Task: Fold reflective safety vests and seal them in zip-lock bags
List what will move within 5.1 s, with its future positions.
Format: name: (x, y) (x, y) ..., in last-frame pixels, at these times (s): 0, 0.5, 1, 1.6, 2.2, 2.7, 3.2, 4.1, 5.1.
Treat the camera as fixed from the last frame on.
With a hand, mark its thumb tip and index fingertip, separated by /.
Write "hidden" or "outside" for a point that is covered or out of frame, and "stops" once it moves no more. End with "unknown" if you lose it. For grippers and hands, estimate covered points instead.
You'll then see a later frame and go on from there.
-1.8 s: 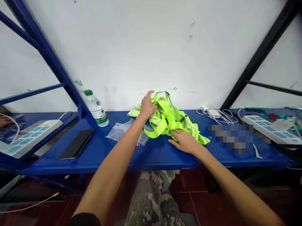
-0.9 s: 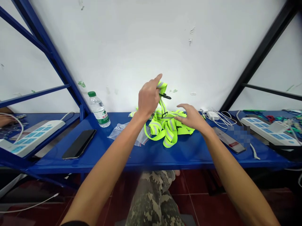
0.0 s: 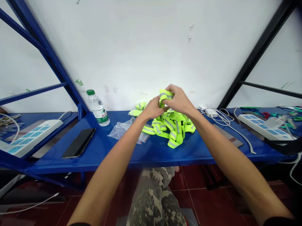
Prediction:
neon yellow reflective strap vest: (168, 116) (160, 98) (163, 104) (163, 107) (165, 114) (182, 118) (176, 125) (177, 97) (165, 114)
left hand: (167, 110)/(167, 99) (128, 77)/(128, 83) (140, 99)/(143, 95) (145, 113)/(145, 109) (132, 96)/(137, 94) (144, 115)/(145, 110) (178, 157)/(170, 147) (127, 102)/(121, 92) (161, 110)/(161, 94)
right hand: (164, 99)/(164, 95) (184, 98)/(184, 98) (186, 88)/(180, 84) (190, 93)/(198, 88) (191, 115)/(193, 113) (206, 85)/(203, 84) (181, 95)/(185, 84) (221, 78)/(217, 72) (171, 99)/(179, 98)

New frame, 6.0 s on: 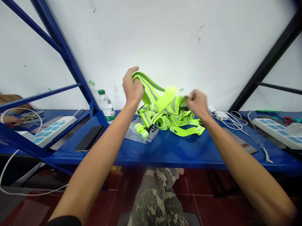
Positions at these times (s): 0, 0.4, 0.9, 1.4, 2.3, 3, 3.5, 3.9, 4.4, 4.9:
neon yellow reflective strap vest: (158, 104) (159, 105) (157, 119) (169, 104) (174, 119) (161, 112) (170, 107) (168, 107) (169, 108) (173, 106)
left hand: (138, 79)/(140, 69) (135, 91)/(134, 88) (151, 85)/(150, 81) (142, 97)/(142, 90) (170, 105)/(164, 108) (156, 90)/(164, 87) (159, 102)/(158, 102) (148, 94)/(144, 100) (153, 103)/(149, 101) (145, 92)/(144, 93)
right hand: (188, 102)/(189, 101) (210, 96)/(205, 89) (170, 121)/(164, 107) (194, 82)/(192, 83) (188, 97)/(182, 97) (171, 115)/(169, 112) (197, 67)/(198, 67) (200, 77)/(205, 67) (221, 77)/(221, 76) (231, 85)/(230, 84)

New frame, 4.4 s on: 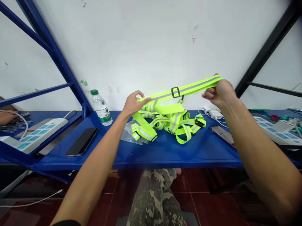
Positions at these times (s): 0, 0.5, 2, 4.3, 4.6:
neon yellow reflective strap vest: (165, 108) (169, 106) (165, 104) (166, 130) (168, 126)
left hand: (149, 103)/(145, 102) (140, 92)/(140, 93) (134, 100)/(134, 93) (177, 110)/(173, 99) (179, 103)/(180, 92)
right hand: (215, 77)/(215, 76) (225, 85)/(224, 84) (215, 90)/(212, 86) (180, 115)/(172, 93) (183, 102)/(177, 86)

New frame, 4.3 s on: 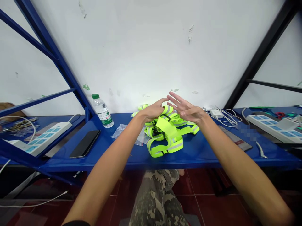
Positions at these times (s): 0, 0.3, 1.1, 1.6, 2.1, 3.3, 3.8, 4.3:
neon yellow reflective strap vest: (164, 131) (166, 127) (177, 106) (175, 122) (162, 118) (158, 107) (165, 119) (166, 122)
left hand: (174, 111)/(171, 100) (175, 104)/(176, 93) (134, 103)/(130, 101) (177, 127)/(177, 120) (152, 76)/(153, 76) (124, 82)/(125, 88) (145, 92)/(142, 91) unknown
right hand: (177, 116)/(168, 94) (179, 103)/(173, 87) (218, 69)/(217, 61) (188, 81)/(183, 84) (182, 113)/(171, 99) (195, 107)/(192, 100) (188, 98)/(193, 97) (176, 103)/(180, 104)

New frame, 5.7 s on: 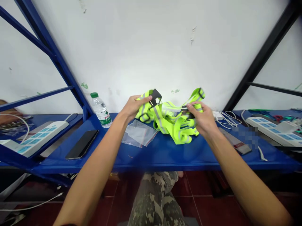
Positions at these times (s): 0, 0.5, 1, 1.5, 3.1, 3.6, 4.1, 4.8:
neon yellow reflective strap vest: (172, 119) (166, 131) (168, 134) (172, 127) (170, 116) (173, 129) (171, 130) (163, 128)
left hand: (153, 99)/(152, 101) (164, 120)/(163, 118) (167, 123)/(164, 120) (160, 111)/(156, 107) (140, 97)/(133, 101) (146, 120)/(142, 116) (150, 112)/(145, 109) (172, 123)/(162, 112)
right hand: (187, 104)/(192, 104) (173, 112)/(173, 114) (168, 117)/(167, 120) (174, 112)/(176, 111) (208, 104)/(215, 107) (209, 117)/(203, 116) (195, 128)/(192, 125) (164, 96)/(165, 99)

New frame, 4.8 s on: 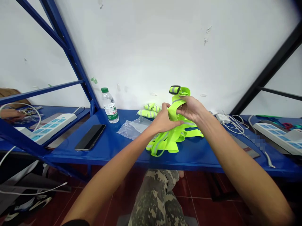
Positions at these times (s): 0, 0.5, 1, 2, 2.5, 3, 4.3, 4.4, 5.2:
neon yellow reflective strap vest: (172, 126) (183, 119) (194, 50) (173, 130) (175, 130) (174, 130) (170, 130) stops
left hand: (182, 121)/(172, 110) (163, 126)/(158, 128) (148, 54)/(145, 52) (172, 146)/(171, 141) (203, 141)/(195, 140) (184, 139)/(182, 138) (168, 140)/(166, 139) (168, 140)/(166, 139) (151, 145)/(138, 135)
right hand: (176, 94)/(176, 97) (222, 85)/(212, 87) (251, 59)/(239, 49) (193, 141)/(198, 137) (197, 141)/(197, 141) (197, 145)/(194, 138) (175, 147)/(172, 145) (175, 147)/(170, 145) (173, 146)/(170, 143)

